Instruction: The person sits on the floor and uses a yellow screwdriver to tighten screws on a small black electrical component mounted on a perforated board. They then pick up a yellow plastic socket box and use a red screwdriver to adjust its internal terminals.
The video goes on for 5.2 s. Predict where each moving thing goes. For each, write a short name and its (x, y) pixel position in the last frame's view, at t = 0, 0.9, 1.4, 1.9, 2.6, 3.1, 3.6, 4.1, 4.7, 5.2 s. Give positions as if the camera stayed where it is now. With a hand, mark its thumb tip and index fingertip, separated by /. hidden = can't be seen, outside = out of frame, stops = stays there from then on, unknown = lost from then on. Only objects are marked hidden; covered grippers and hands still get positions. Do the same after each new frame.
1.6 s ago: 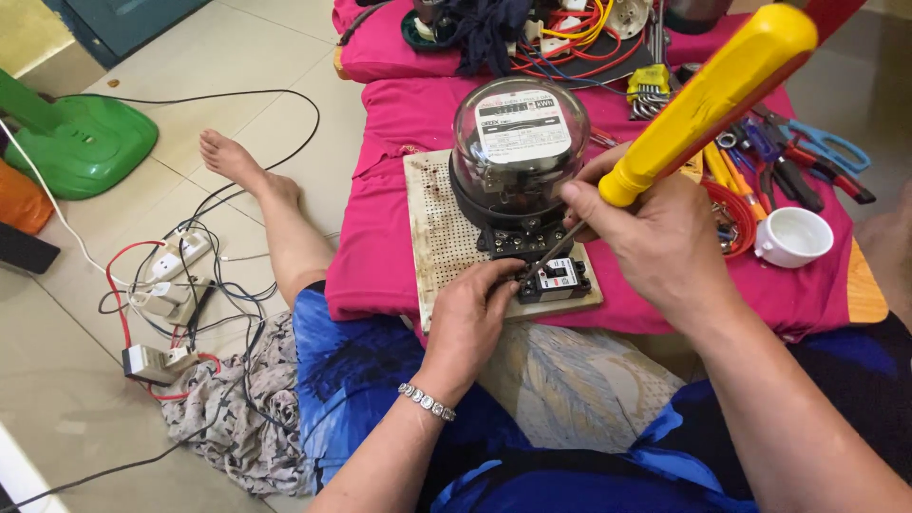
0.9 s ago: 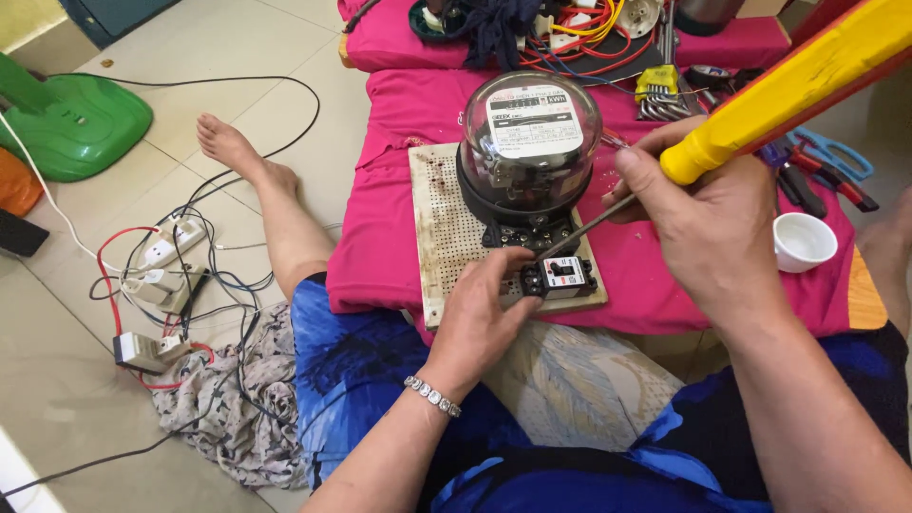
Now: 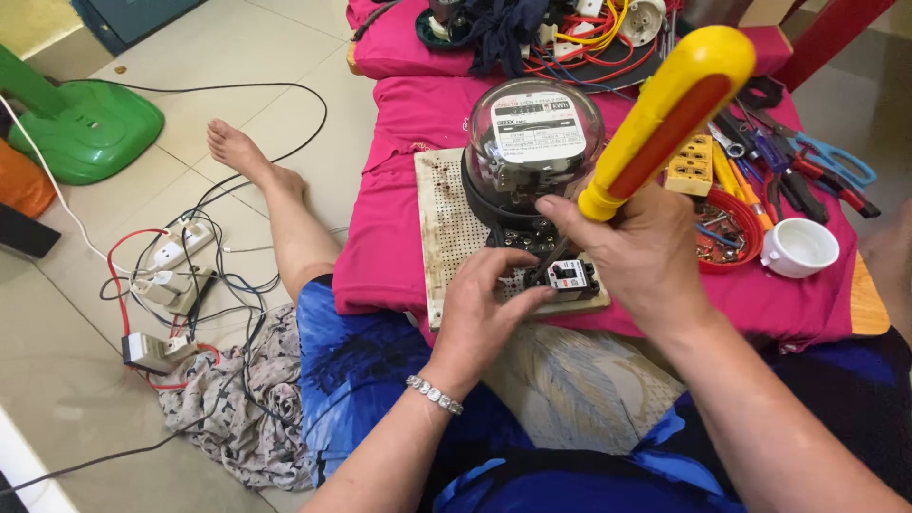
large yellow and red screwdriver: (624, 171) (592, 155) (596, 142) (588, 141) (589, 142) (592, 136) (625, 159) (603, 198) (607, 182) (607, 182)
left hand: (549, 297)/(533, 267) (546, 268)/(542, 256) (545, 265)/(550, 256) (542, 265)/(548, 254) (541, 272)/(548, 258) (536, 310)/(525, 267) (530, 309)/(530, 293) (535, 306)/(535, 286) (407, 177)/(399, 169) (428, 174)/(415, 158)
right hand: (554, 208)/(573, 212) (546, 239)/(547, 230) (546, 237)/(550, 227) (535, 235)/(538, 231) (531, 239)/(539, 236) (547, 214)/(560, 212) (646, 219)/(647, 224) (612, 235)/(621, 233) (587, 321)/(579, 348) (576, 322)/(555, 324)

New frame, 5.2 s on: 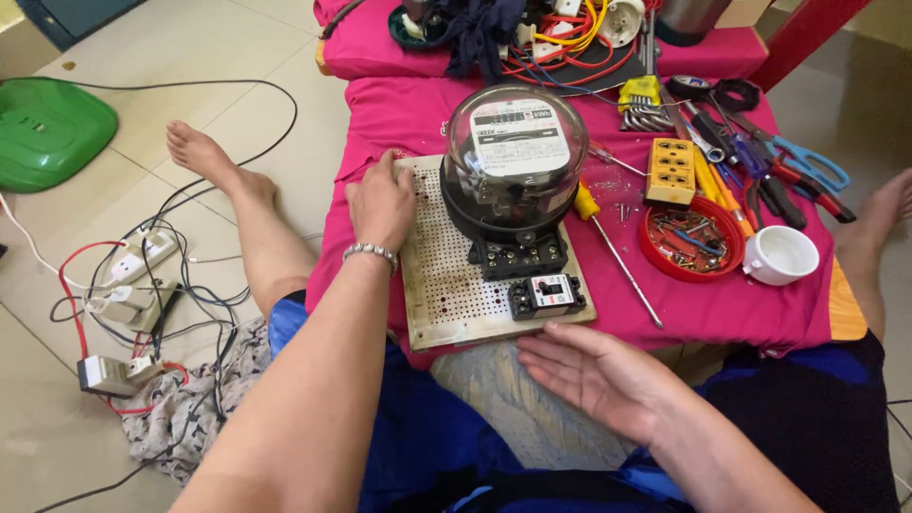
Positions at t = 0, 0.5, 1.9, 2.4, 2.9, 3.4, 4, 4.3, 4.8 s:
perforated board with electric meter and breaker: (493, 239) (514, 231) (488, 243) (500, 240) (495, 248) stops
left hand: (404, 172)/(390, 154) (420, 163)/(400, 178) (363, 233)/(370, 273) (393, 239)/(383, 271) (395, 250)/(370, 287) (388, 241)/(389, 216) (448, 242)/(395, 211) (432, 240)/(393, 215) (388, 230)/(389, 215)
right hand: (560, 330)/(537, 331) (587, 290)/(566, 288) (565, 237)/(577, 218) (556, 230)/(582, 218) (598, 249)/(610, 220) (562, 263)/(594, 228) stops

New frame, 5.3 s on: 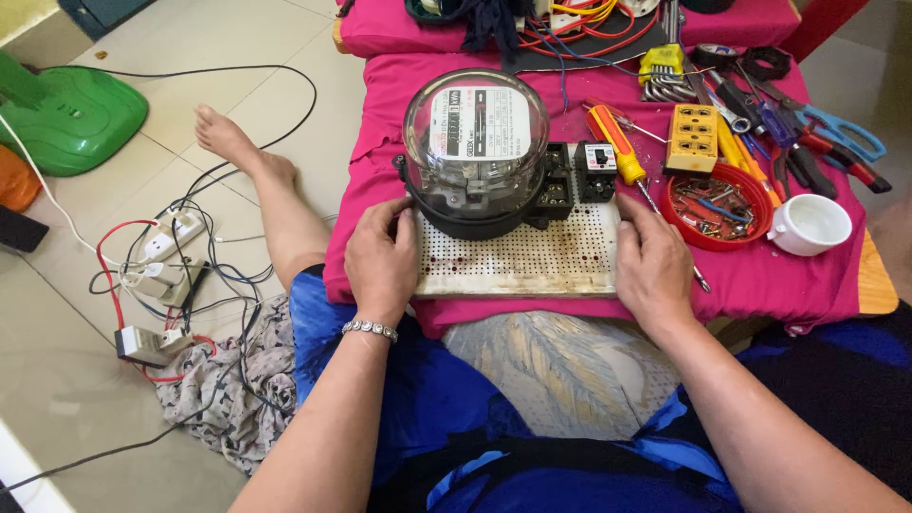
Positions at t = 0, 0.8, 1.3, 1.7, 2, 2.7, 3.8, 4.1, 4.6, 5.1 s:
large yellow and red screwdriver: (628, 164) (628, 164) (628, 164) (628, 164) (628, 164) (628, 164) (693, 118) (852, 134) (696, 367) (731, 409)
yellow plastic socket box: (693, 138) (693, 138) (719, 135) (576, 253) (573, 251) (582, 244) (568, 245) (567, 234) (583, 201) (595, 214)
left hand: (406, 216)/(411, 203) (407, 217)/(406, 199) (404, 216)/(403, 199) (450, 242)/(439, 214) (541, 287)/(518, 220) (552, 275)/(511, 211) (565, 259)/(555, 223) (562, 242)/(546, 199) (573, 243)/(543, 207) (567, 244)/(560, 218)
right hand: (622, 229)/(614, 200) (663, 155)/(751, 128) (762, 171)/(762, 153) (621, 290)/(606, 230) (616, 290)/(609, 220) (601, 287)/(616, 222) (692, 164)/(684, 174) (774, 157)/(720, 146) (659, 298)/(632, 264) (676, 328)/(643, 317)

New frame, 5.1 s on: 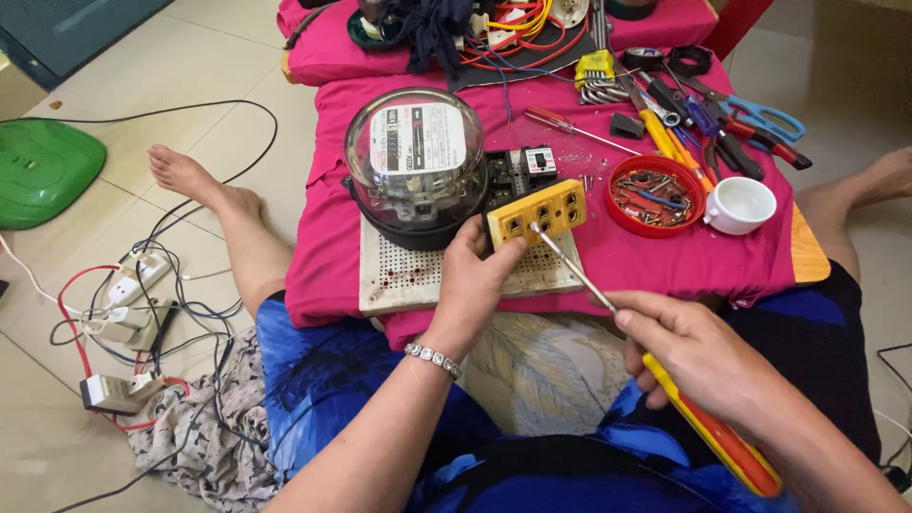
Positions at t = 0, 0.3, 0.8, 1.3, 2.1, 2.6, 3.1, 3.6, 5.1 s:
large yellow and red screwdriver: (670, 385) (664, 392) (670, 394) (606, 318) (670, 389) (665, 371) (655, 385) (638, 393) (642, 392)
left hand: (518, 246)/(512, 222) (517, 250)/(509, 219) (522, 255)/(505, 218) (524, 258)/(511, 228) (529, 247)/(515, 212) (518, 237)/(505, 206) (520, 237)/(504, 207) (528, 237)/(507, 208) (519, 218)/(513, 204)
right hand: (626, 316)/(598, 309) (621, 325)/(595, 323) (615, 324)/(569, 319) (616, 340)/(613, 322) (658, 348)/(597, 335) (658, 324)/(598, 335) (636, 341)/(588, 340) (605, 347)/(588, 358) (580, 301)/(567, 310)

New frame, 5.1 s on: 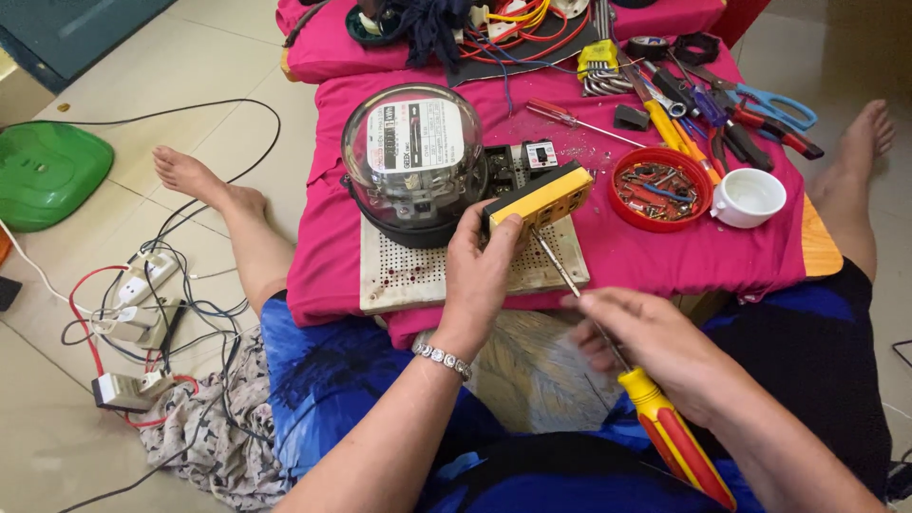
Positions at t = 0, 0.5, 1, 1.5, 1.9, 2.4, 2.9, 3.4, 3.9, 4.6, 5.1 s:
large yellow and red screwdriver: (644, 393) (646, 393) (649, 397) (645, 390) (643, 388) (641, 384) (637, 388) (654, 310) (618, 297) (610, 242) (610, 242)
yellow plastic socket box: (540, 200) (544, 202) (558, 218) (548, 201) (548, 200) (549, 201) (550, 196) (546, 188) (543, 185) (548, 186) (555, 192)
left hand: (518, 218)/(512, 203) (532, 227)/(517, 207) (550, 250)/(544, 223) (524, 215)/(518, 208) (525, 214)/(518, 206) (530, 219)/(523, 206) (527, 216)/(520, 204) (523, 208)/(519, 201) (516, 209)/(514, 201) (524, 217)/(518, 202) (546, 235)/(531, 208)
right hand: (582, 301)/(569, 310) (578, 310)/(580, 316) (582, 321)/(583, 323) (589, 309)/(582, 307) (589, 309)/(582, 306) (583, 309)/(588, 295) (581, 294)/(576, 292) (612, 218)/(611, 207) (588, 217)/(596, 203) (543, 220)/(542, 235) (553, 232)/(555, 226)

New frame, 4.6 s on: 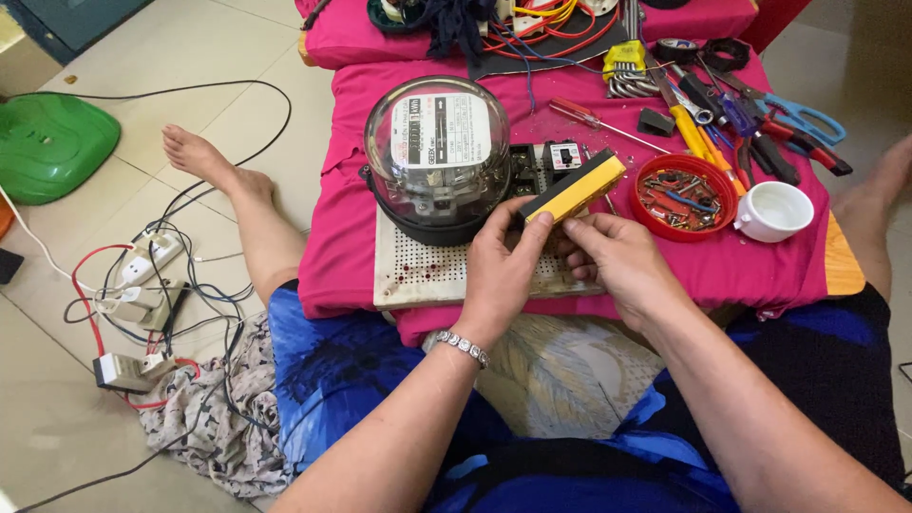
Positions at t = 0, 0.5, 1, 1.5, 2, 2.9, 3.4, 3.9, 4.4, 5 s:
slim red-handled screwdriver: (597, 121) (597, 121) (597, 121) (597, 121) (606, 145) (676, 254) (671, 323) (686, 348) (692, 351) (702, 322)
left hand: (548, 219)/(541, 203) (571, 239)/(557, 210) (574, 221)/(553, 198) (571, 219)/(551, 193) (559, 216)/(543, 196) (533, 203)/(533, 194) (536, 205)/(537, 194) stops
right hand: (566, 223)/(563, 238) (575, 234)/(577, 228) (579, 228)/(574, 228) (627, 154)/(624, 144) (609, 141)/(612, 147) (655, 223)/(636, 204) (666, 331)/(640, 312) (662, 328)/(635, 319) (679, 353)/(630, 330) (689, 344)/(668, 310)

